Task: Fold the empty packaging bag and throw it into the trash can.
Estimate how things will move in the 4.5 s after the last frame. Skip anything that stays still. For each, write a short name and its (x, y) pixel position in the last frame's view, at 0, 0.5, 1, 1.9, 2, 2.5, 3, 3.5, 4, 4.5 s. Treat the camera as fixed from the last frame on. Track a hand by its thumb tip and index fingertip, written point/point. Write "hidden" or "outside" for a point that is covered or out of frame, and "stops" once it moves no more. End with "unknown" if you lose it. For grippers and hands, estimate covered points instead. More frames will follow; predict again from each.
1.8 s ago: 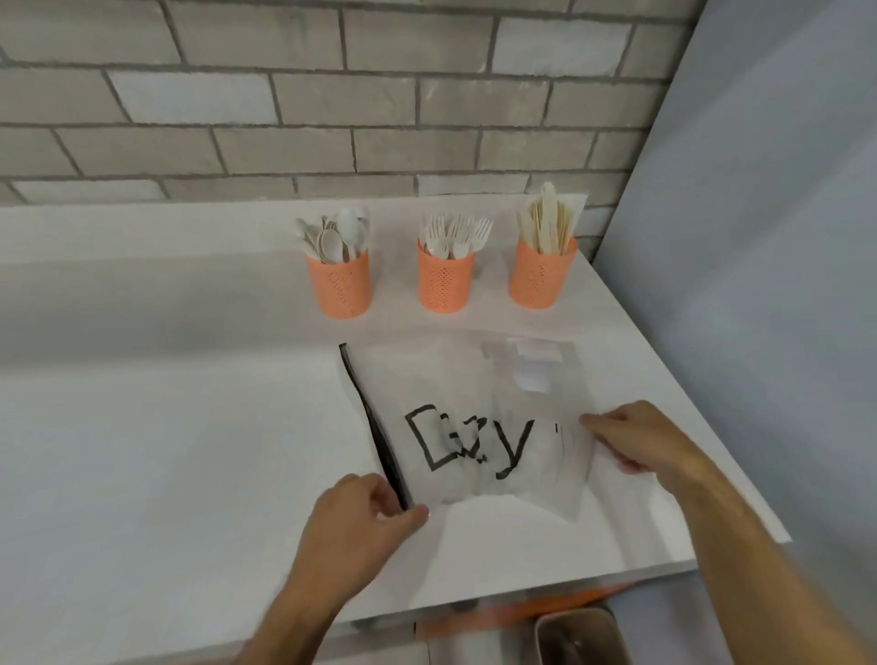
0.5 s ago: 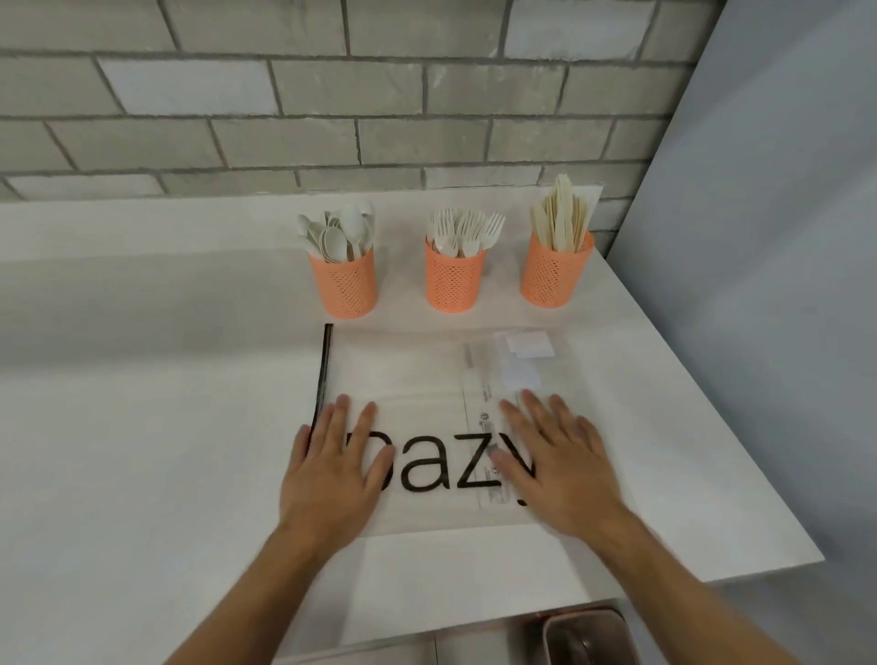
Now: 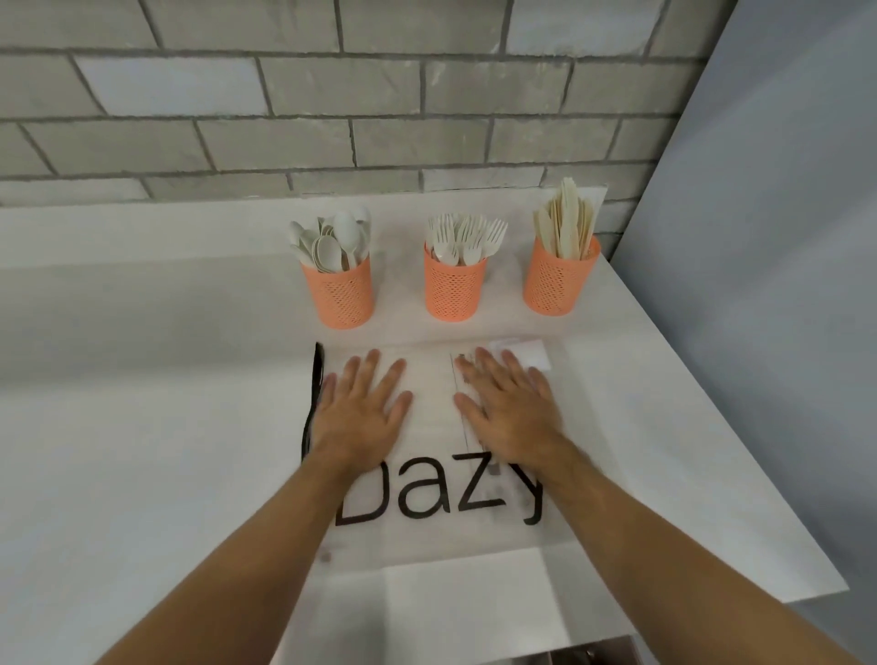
translucent plastic zipper bag: (441, 451) (451, 451) (482, 457) (402, 466) (399, 466) (389, 462) (385, 468) (387, 467) (401, 465) (400, 467)
left hand: (404, 394)/(399, 355) (389, 431)/(374, 374) (448, 492)/(432, 435) (329, 442)/(331, 405) (329, 441)/(330, 404) (330, 443)/(326, 403) (325, 439)/(330, 407) (371, 477)/(371, 429) (379, 476)/(375, 423) (350, 413)/(341, 370)
right hand: (461, 394)/(462, 355) (563, 412)/(613, 387) (578, 406)/(579, 389) (344, 469)/(335, 440) (338, 475)/(326, 445) (323, 466)/(314, 488) (372, 504)/(376, 440) (391, 449)/(384, 409) (367, 381)/(364, 352) (418, 410)/(425, 368)

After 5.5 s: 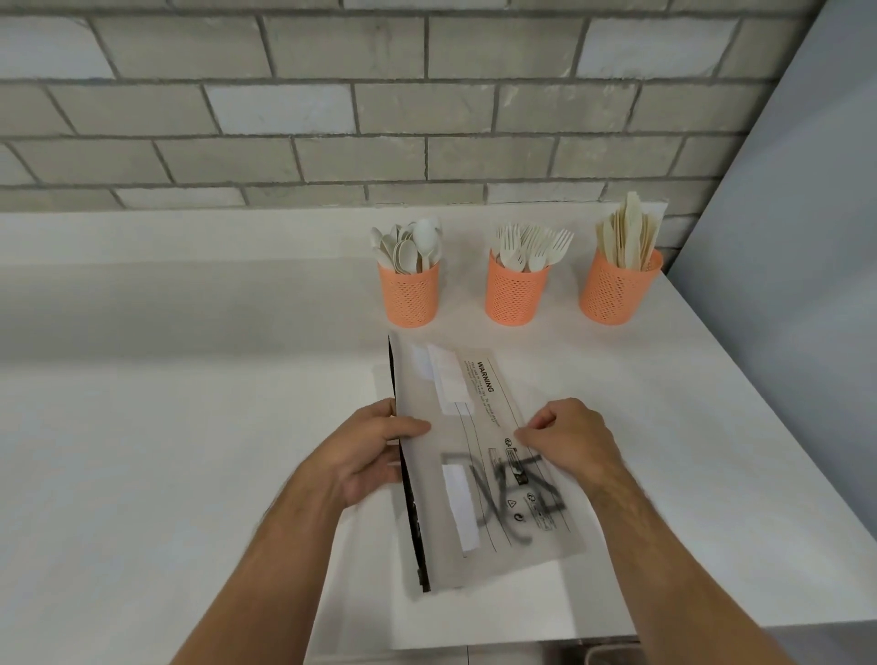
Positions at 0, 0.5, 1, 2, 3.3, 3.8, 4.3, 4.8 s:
translucent plastic zipper bag: (476, 459) (453, 441) (462, 410) (486, 405) (446, 360) (468, 420) (464, 426) (578, 507)
left hand: (429, 434)/(431, 418) (412, 427)/(428, 396) (398, 420)/(413, 390) (402, 404)/(389, 385) (390, 439)/(424, 362) (388, 384)/(405, 356) (413, 422)/(432, 356) (515, 494)/(534, 439)
right hand: (518, 432)/(527, 434) (485, 435)/(468, 421) (515, 397)/(488, 388) (534, 331)/(514, 322) (567, 276)/(471, 313) (482, 370)/(496, 386) (534, 411)/(520, 393) (662, 547)/(649, 502)

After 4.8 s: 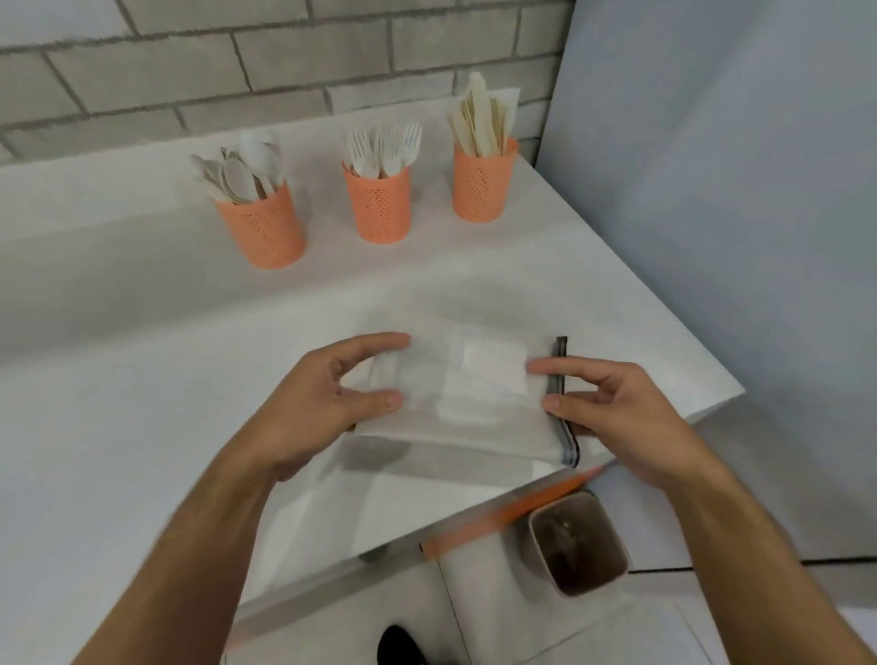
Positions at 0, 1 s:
translucent plastic zipper bag: (466, 391) (623, 559)
left hand: (403, 396)/(412, 339) (629, 409)/(618, 364)
right hand: (545, 403)/(528, 368) (648, 564)/(641, 549)

